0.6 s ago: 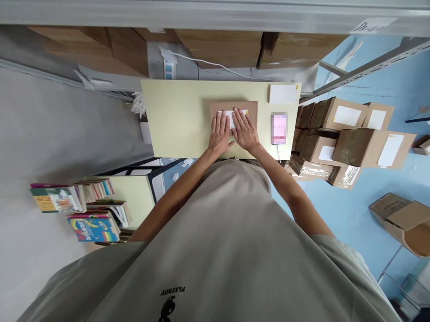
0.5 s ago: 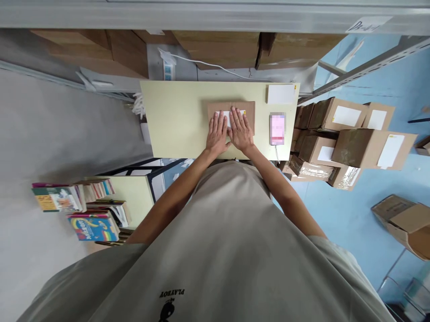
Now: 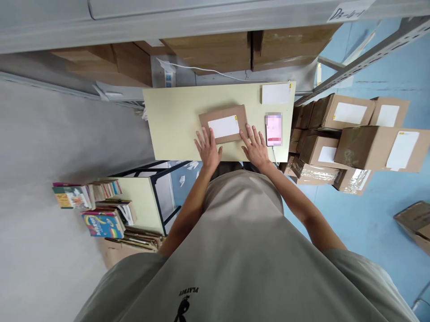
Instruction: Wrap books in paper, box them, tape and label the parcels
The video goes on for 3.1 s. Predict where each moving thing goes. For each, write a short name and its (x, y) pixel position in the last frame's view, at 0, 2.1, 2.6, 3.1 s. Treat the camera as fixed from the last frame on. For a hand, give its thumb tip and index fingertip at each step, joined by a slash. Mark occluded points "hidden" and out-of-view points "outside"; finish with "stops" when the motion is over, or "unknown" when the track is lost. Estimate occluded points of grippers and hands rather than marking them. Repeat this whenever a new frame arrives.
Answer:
small flat cardboard parcel with white label: (224, 125) (363, 219) (360, 181) (355, 192)
left hand: (226, 145)/(211, 128) (340, 219)/(337, 212) (341, 181)/(341, 176) (336, 190)/(327, 187)
right hand: (241, 146)/(240, 129) (395, 234)/(388, 214) (385, 190)/(382, 174) (377, 208)/(369, 188)

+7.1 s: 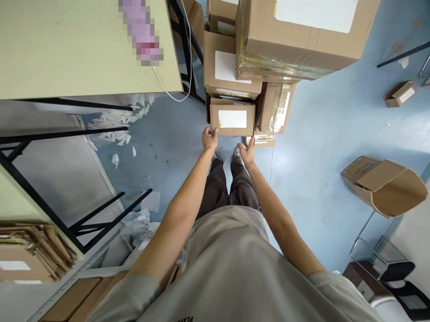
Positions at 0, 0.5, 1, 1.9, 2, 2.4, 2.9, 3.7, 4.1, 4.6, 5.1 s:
small flat cardboard parcel with white label: (232, 118) (233, 115) (233, 115) (235, 120) (234, 122) (232, 132) stops
left hand: (220, 126)/(214, 125) (221, 121)/(212, 117) (269, 23)/outside unknown
right hand: (235, 139)/(248, 132) (255, 132)/(252, 132) (367, 69)/(345, 43) (253, 131)/(252, 128) (249, 139)/(249, 134) (214, 164)/(222, 169) outside/(35, 192) outside outside outside outside

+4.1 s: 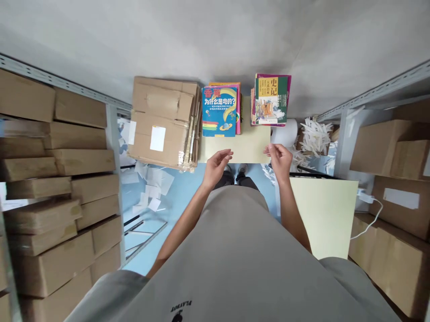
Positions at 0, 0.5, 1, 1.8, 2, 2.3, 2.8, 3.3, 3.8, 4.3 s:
blue book with banana cover: (220, 111) (220, 111) (219, 111) (200, 140) (184, 144) (183, 145) (183, 147) (190, 159) (248, 221) (294, 254)
left hand: (231, 155)/(231, 151) (257, 127)/(250, 118) (209, 132)/(206, 130) (183, 156)/(185, 155) (164, 159)/(168, 154) (162, 156)/(167, 151) (165, 154)/(169, 153) (175, 160)/(180, 161) (230, 213)/(233, 204) (287, 268)/(280, 249)
right hand: (270, 143)/(266, 149) (280, 113)/(290, 109) (230, 133)/(230, 129) (205, 149)/(212, 145) (188, 152)/(196, 148) (187, 155)/(193, 150) (187, 156)/(192, 152) (185, 174)/(197, 168) (239, 246)/(250, 233) (288, 271)/(293, 257)

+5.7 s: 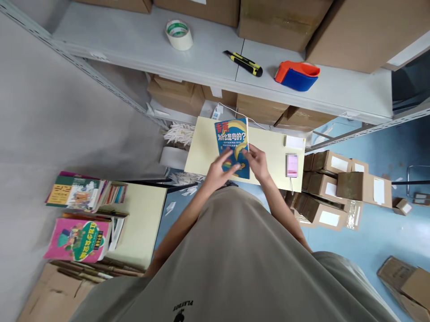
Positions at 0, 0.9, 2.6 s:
blue book with banana cover: (232, 148) (235, 138) (209, 136)
left hand: (240, 165)/(233, 151) (218, 131)/(216, 132) (200, 141)/(200, 138)
right hand: (240, 148)/(236, 149) (255, 135)/(250, 135) (216, 141)/(218, 142)

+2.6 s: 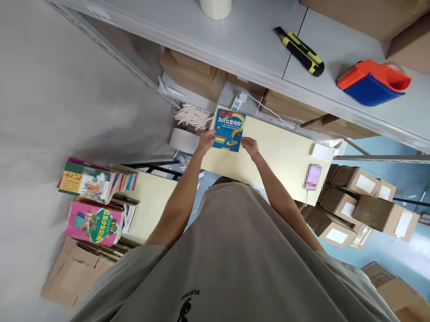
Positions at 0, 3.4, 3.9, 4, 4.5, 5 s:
translucent white wrapping paper sheet: hidden (198, 147) (178, 144) (173, 143) (171, 145) (229, 163)
left hand: (218, 136)/(218, 133) (197, 156)/(199, 156) (171, 153)/(168, 154) (164, 152)/(163, 153) (157, 161)/(151, 153) (212, 163)/(201, 153)

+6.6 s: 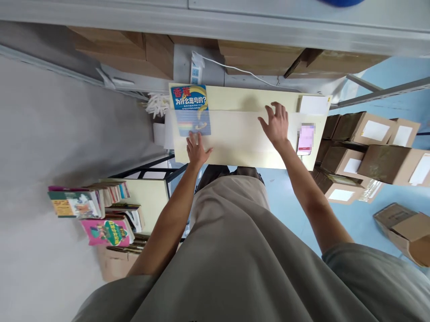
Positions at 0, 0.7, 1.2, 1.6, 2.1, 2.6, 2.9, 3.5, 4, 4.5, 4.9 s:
blue book with banana cover: (191, 109) (191, 109) (194, 112) (201, 92) (239, 135) (255, 138) stops
translucent white wrapping paper sheet: (234, 133) (230, 137) (232, 137) (236, 138) (220, 136) (220, 136) (220, 136) (219, 135) (214, 134) stops
left hand: (214, 149)/(198, 133) (187, 124)/(182, 118) (187, 108)/(181, 109) (189, 92)/(182, 96) (232, 127)/(227, 129) (246, 131)/(240, 132) (243, 133)/(240, 134) (243, 131)/(239, 131) (237, 132)/(237, 131) (247, 138)/(237, 131) (248, 137)/(237, 130)
right hand: (258, 119)/(263, 107) (209, 137)/(211, 142) (209, 136)/(210, 144) (209, 135)/(210, 144) (253, 134)/(243, 141) (270, 143)/(264, 141) (281, 146)/(280, 145) (265, 154)/(262, 155) (250, 151)/(247, 150) (257, 141)/(256, 142) (261, 127)/(266, 131)

